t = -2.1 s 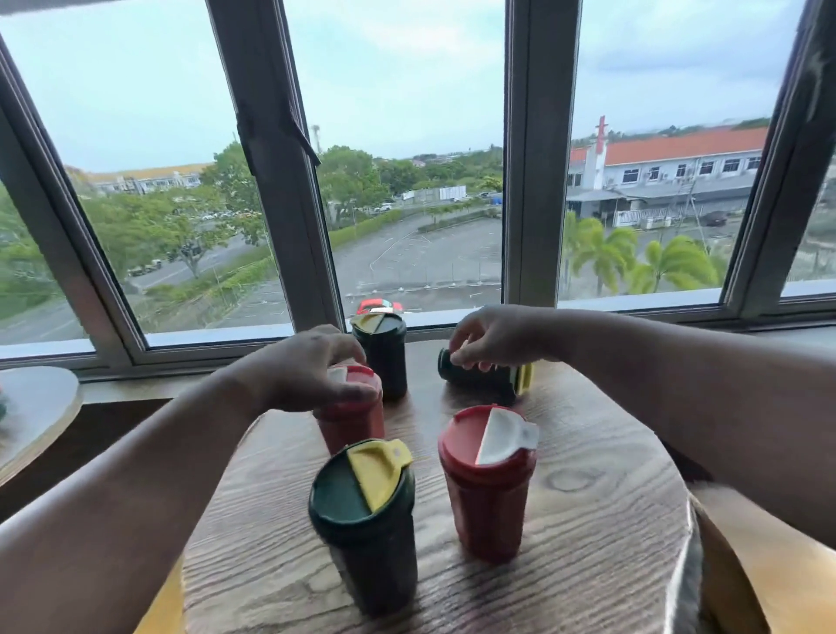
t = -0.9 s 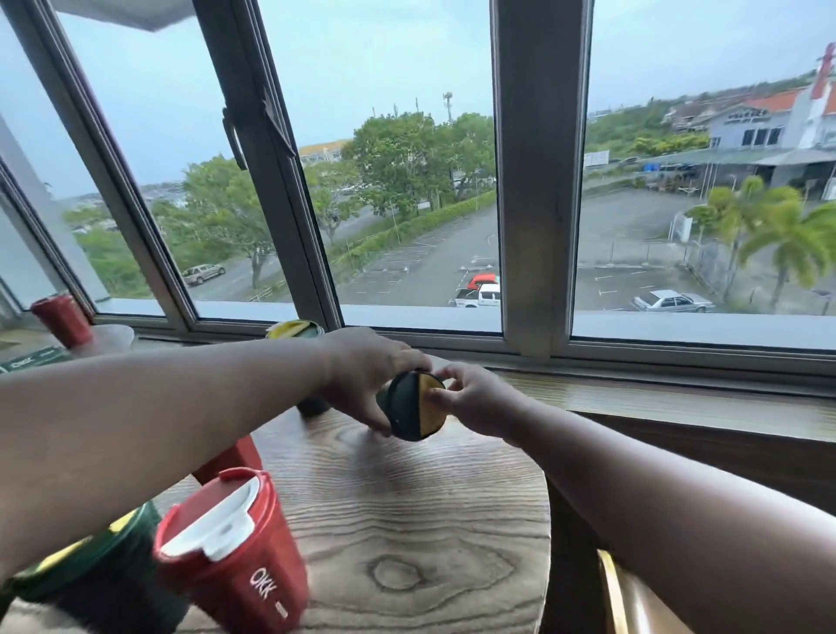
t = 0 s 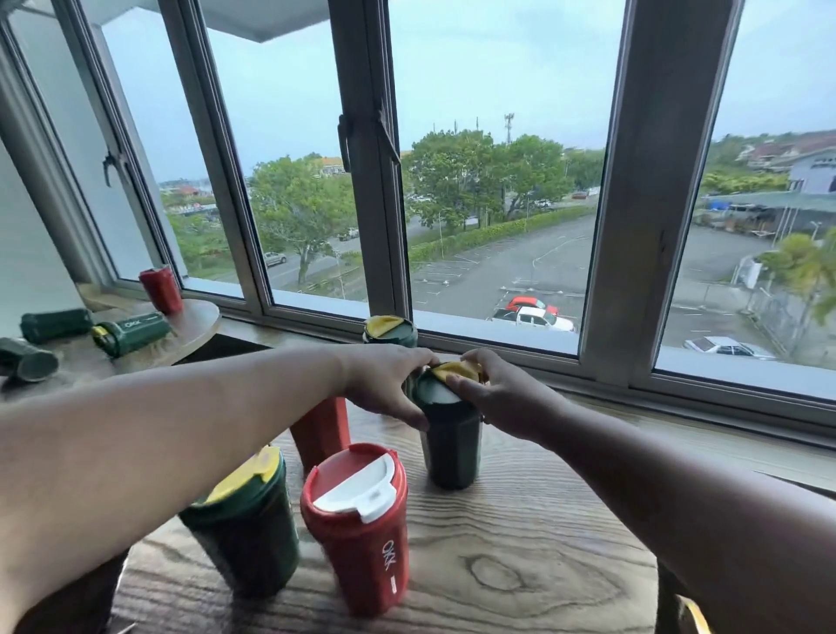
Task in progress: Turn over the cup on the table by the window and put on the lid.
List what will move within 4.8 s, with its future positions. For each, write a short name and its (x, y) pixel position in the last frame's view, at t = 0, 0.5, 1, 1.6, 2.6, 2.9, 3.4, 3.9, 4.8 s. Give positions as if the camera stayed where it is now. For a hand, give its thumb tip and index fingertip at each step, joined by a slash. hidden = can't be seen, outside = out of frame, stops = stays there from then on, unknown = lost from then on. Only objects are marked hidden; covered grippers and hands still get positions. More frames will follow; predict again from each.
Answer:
green cup with yellow lid flap: (451, 430) (435, 425) (412, 413) (418, 412) (415, 410) (411, 410) (415, 411) (412, 389) (412, 389)
green cup with yellow lid flap: (389, 336) (389, 336) (389, 336) (389, 336) (374, 396) (369, 394) (352, 375) stops
red cup with white lid flap: (321, 431) (321, 431) (331, 406) (320, 412) (320, 412) (320, 412) (316, 403) (299, 376) (299, 376)
green cup with yellow lid flap: (244, 526) (244, 526) (244, 526) (244, 526) (244, 526) (244, 526) (244, 526) (244, 526) (310, 472)
red cup with white lid flap: (359, 529) (359, 529) (359, 529) (359, 529) (359, 529) (359, 529) (359, 529) (359, 529) (395, 479)
left hand: (430, 423)/(442, 360) (313, 396)/(341, 347) (308, 421)/(347, 362) (370, 343)/(377, 303) (376, 385)/(393, 334) (372, 385)/(388, 320) (318, 413)/(335, 341) (210, 478)/(257, 431) (286, 486)/(310, 394)
right hand: (439, 378)/(456, 369) (421, 437)/(445, 360) (395, 428)/(430, 356) (395, 362)/(429, 354) (394, 422)/(428, 351) (391, 422)/(425, 353) (402, 427)/(423, 353) (322, 463)/(371, 432) (336, 492)/(390, 404)

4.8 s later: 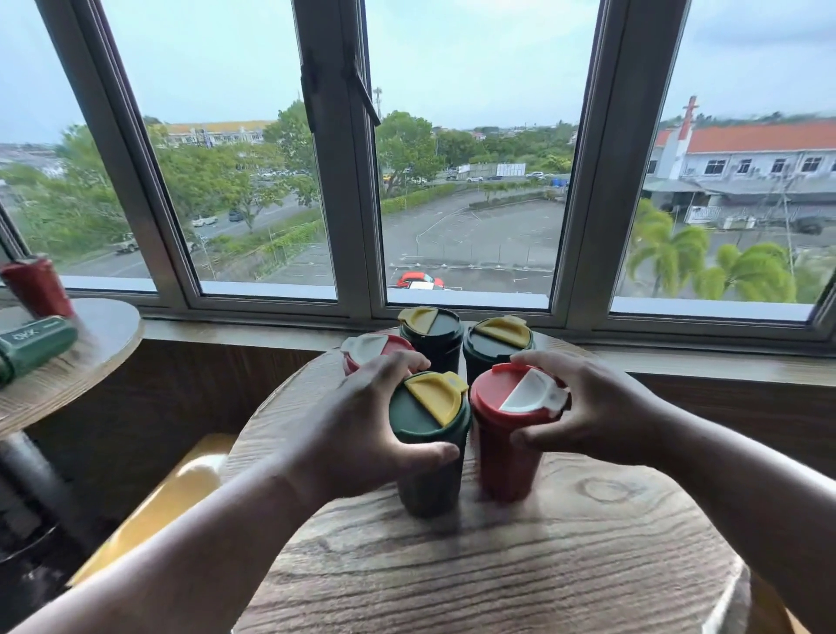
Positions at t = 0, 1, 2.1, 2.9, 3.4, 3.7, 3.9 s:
red cup with white lid flap: (512, 431) (506, 429) (503, 427) (495, 428) (498, 429) stops
left hand: (457, 455)/(438, 362) (445, 452)/(440, 348) (434, 469)/(468, 342) unknown
right hand: (519, 445)/(500, 361) (507, 434)/(502, 355) (496, 439)/(503, 357) (503, 421)/(509, 366) (508, 411)/(505, 345) (519, 330)/(523, 317) (498, 336)/(500, 319)

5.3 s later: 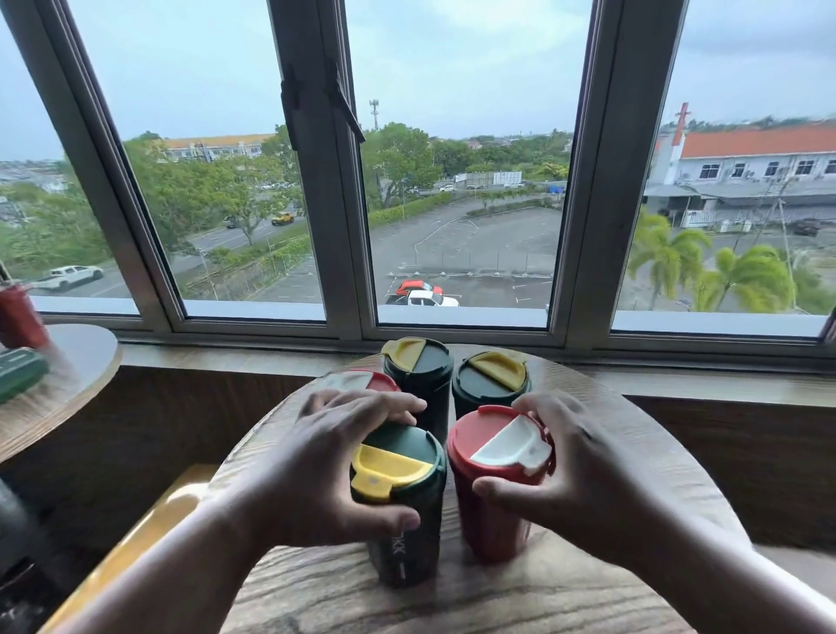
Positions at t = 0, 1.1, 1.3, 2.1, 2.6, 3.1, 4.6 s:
red cup with white lid flap: (367, 386) (367, 386) (367, 386) (364, 405) stops
left hand: (419, 521)/(430, 408) (403, 521)/(424, 411) (405, 520)/(426, 410) (368, 424)/(360, 365) (364, 425)/(357, 369) (367, 424)/(358, 369) (425, 375)/(434, 324)
right hand: (478, 503)/(499, 408) (474, 518)/(499, 411) (474, 522)/(498, 411) (495, 383)/(491, 358) (495, 381)/(488, 362) (491, 381)/(484, 366) (452, 353)/(443, 354)

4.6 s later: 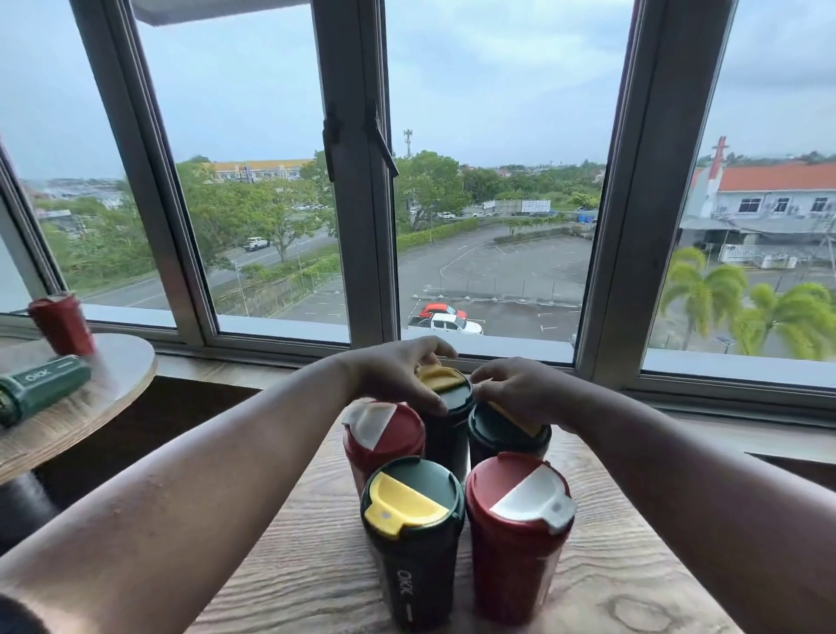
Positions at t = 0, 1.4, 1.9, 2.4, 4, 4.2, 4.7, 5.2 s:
left hand: (446, 410)/(457, 357) (413, 391)/(421, 362) (438, 401)/(436, 369) (404, 404)/(405, 391) (442, 402)/(444, 367) (442, 404)/(443, 368) (440, 398)/(437, 363) (455, 566)/(468, 459)
right hand: (474, 388)/(464, 388) (477, 388)/(474, 382) (470, 386)/(462, 385) (488, 403)/(484, 396) (465, 388)/(462, 389) (466, 388)/(462, 389) (470, 384)/(470, 378) (523, 552)/(503, 463)

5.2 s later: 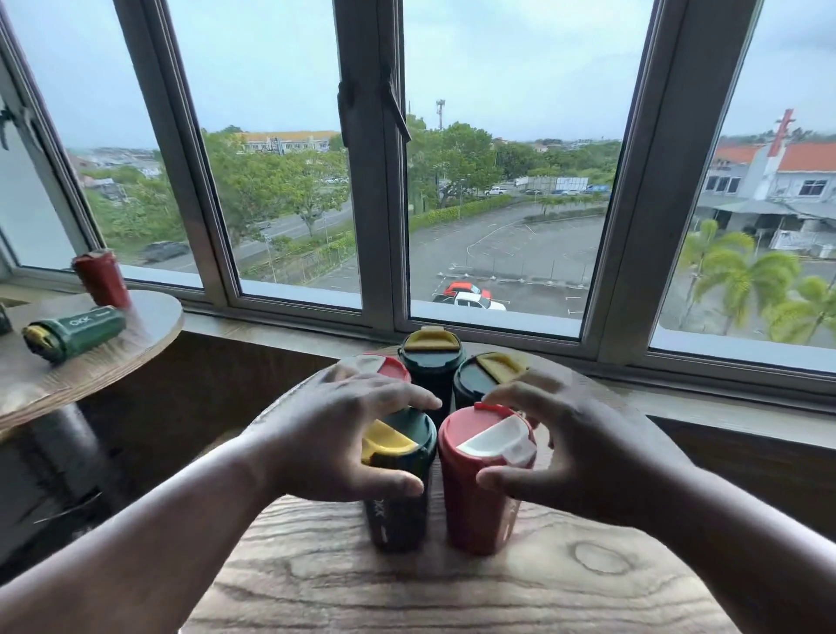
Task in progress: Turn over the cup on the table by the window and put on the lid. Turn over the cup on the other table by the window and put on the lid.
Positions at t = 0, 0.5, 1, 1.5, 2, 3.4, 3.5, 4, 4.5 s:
red cup with white lid flap: (485, 478) (490, 482) (488, 497) hidden hidden hidden hidden hidden hidden
left hand: (419, 489)/(441, 401) (426, 484)/(440, 388) (319, 398)/(318, 384) outside outside outside outside outside outside
right hand: (479, 481)/(474, 407) (487, 488)/(471, 412) (392, 382)/(389, 373) outside outside outside outside outside outside

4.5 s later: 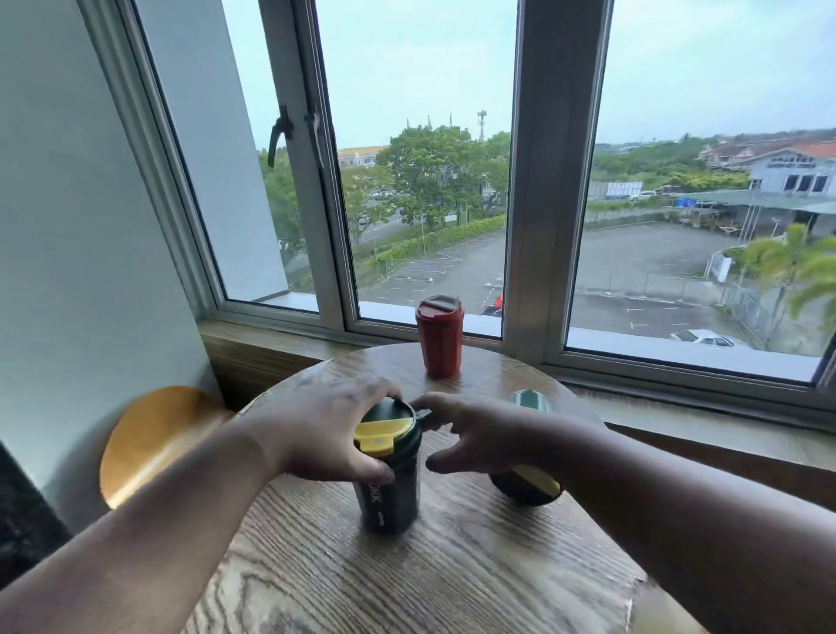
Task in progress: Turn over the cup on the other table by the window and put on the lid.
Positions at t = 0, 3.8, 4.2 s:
left hand: (400, 471)/(412, 389) (337, 404)/(348, 345) unknown

